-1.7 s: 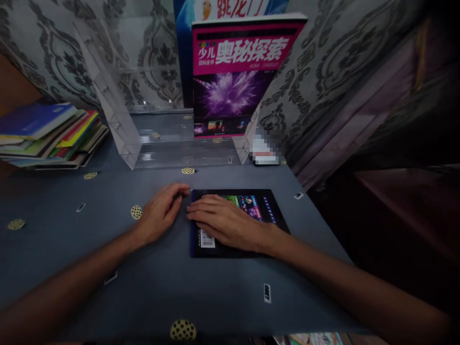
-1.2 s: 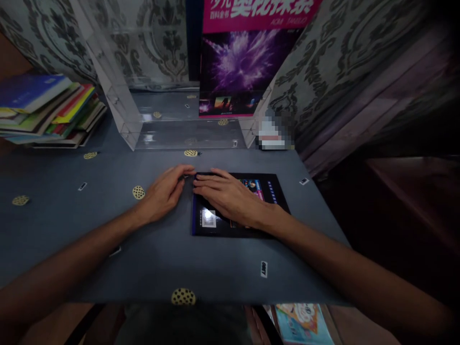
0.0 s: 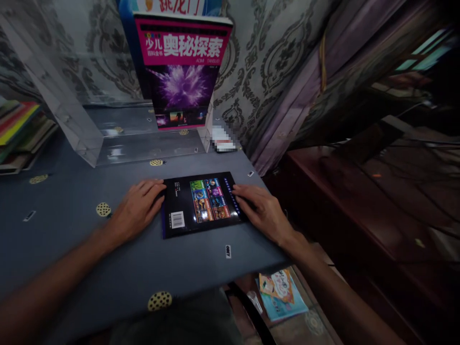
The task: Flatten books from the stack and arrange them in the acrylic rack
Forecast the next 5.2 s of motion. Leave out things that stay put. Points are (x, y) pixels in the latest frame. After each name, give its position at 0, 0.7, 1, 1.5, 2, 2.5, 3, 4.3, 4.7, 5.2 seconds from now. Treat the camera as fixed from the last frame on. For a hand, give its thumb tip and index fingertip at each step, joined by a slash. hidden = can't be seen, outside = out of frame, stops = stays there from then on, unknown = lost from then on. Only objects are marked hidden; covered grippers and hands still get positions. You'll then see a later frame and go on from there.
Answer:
dark blue military encyclopedia book: (202, 202) (204, 210) (204, 202) (182, 172) (182, 205) (180, 204) (180, 204) (180, 204) (180, 204) (169, 200)
left hand: (164, 198)/(169, 190) (193, 245)/(198, 215) (180, 228)/(193, 219) (143, 182)/(154, 195) (153, 204)/(147, 213) (157, 202)/(157, 194) (157, 202)/(157, 194) (202, 245)/(220, 237) (189, 246)/(212, 241) (150, 238)/(178, 233)
right hand: (237, 199)/(229, 195) (240, 222)/(234, 220) (262, 207)/(242, 197) (214, 170)/(204, 170) (194, 184)/(197, 177) (164, 191)/(147, 182) (181, 179)/(166, 173) (196, 168)/(187, 165) (196, 169)/(186, 165) (197, 166)/(189, 162)

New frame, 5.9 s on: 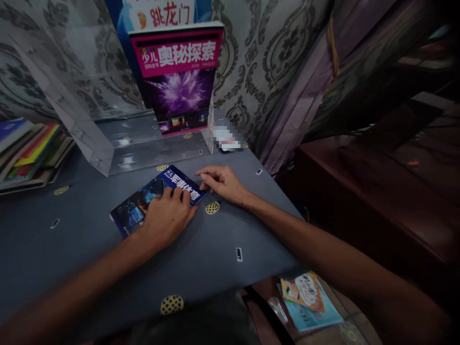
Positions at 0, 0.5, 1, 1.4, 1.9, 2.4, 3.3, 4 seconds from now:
left hand: (192, 204)/(184, 200) (191, 200)/(183, 199) (193, 203)/(185, 200) (171, 195)/(168, 188) (166, 195)/(160, 193) (168, 245)/(177, 216) (169, 242)/(172, 229) (148, 197)/(149, 186)
right hand: (200, 176)/(193, 177) (200, 174)/(193, 175) (199, 182)/(195, 189) (197, 182)/(193, 187) (190, 174)/(183, 176) (189, 184)/(180, 178) (173, 238)/(162, 199) (175, 223)/(172, 181)

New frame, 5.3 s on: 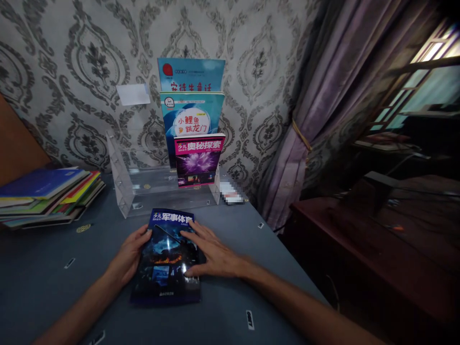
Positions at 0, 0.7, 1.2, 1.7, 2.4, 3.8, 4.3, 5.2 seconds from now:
dark blue military encyclopedia book: (170, 253) (175, 223) (185, 218) (183, 214) (197, 185) (196, 159) stops
left hand: (158, 231)/(158, 224) (153, 208)/(157, 203) (155, 205)/(173, 205) unknown
right hand: (183, 280)/(180, 231) (199, 223)/(195, 206) (207, 220)/(200, 219) (206, 219)/(199, 212) (219, 195)/(213, 191) (217, 161)/(212, 159) (217, 161)/(215, 156) (217, 158)/(214, 155)

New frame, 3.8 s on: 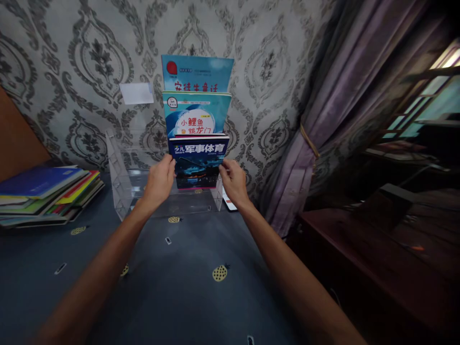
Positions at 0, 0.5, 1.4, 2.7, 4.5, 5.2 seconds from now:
left hand: (174, 161)/(177, 167) (179, 164)/(175, 163) (182, 164)/(176, 161) (179, 163)/(175, 163) (178, 167)/(172, 167) (112, 190)/(114, 186)
right hand: (220, 166)/(215, 164) (221, 166)/(218, 161) (220, 163)/(218, 160) (220, 164)/(219, 161) (225, 157)/(224, 152) (171, 203)/(166, 203)

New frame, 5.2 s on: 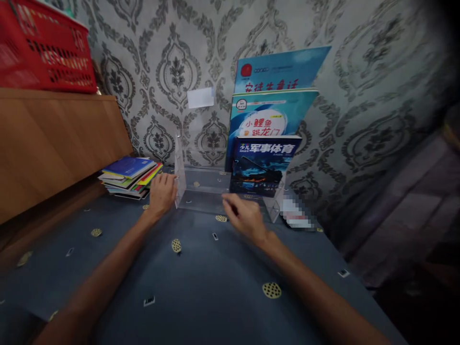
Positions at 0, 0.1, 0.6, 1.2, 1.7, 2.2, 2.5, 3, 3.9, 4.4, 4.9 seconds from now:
thin blue notice booklet: (128, 166) (128, 166) (127, 166) (127, 167) (127, 168) (132, 191) (163, 231) (198, 261) stops
left hand: (175, 181)/(175, 177) (151, 178)/(149, 171) (135, 177)/(133, 171) (132, 178)/(128, 173) (128, 181)/(128, 182) (137, 214)/(139, 216) (166, 255)/(168, 257) (235, 311)/(226, 294) (178, 237)/(181, 234) (172, 225)/(179, 220) (172, 228)/(178, 223)
right hand: (225, 202)/(219, 201) (213, 219)/(207, 221) (211, 233)/(207, 236) (210, 231)/(207, 235) (210, 231)/(207, 234) (240, 208)/(236, 212) (224, 234)/(220, 238) (231, 247)/(228, 252) (191, 276)/(190, 247) (195, 264)/(192, 244) (167, 319)/(159, 286)

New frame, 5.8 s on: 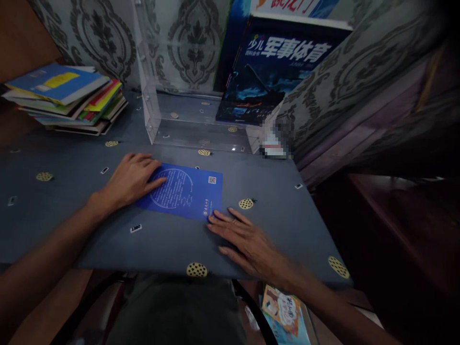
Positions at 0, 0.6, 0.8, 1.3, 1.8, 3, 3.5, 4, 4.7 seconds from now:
thin blue notice booklet: (181, 191) (184, 191) (198, 170) (200, 192) (201, 192) (201, 192) (201, 192) (201, 192) (204, 198)
left hand: (167, 180)/(163, 169) (167, 209)/(193, 197) (178, 184)/(188, 183) (188, 180)/(183, 171) (181, 170)/(185, 163) (196, 236)/(224, 243) (167, 195)/(175, 192) (185, 165)/(187, 152) (198, 207)/(198, 185)
right hand: (218, 248)/(202, 228) (231, 180)/(221, 171) (250, 161)/(237, 157) (240, 171)/(238, 161) (201, 187)/(193, 180) (217, 176)/(210, 165) (210, 182)/(206, 169) stops

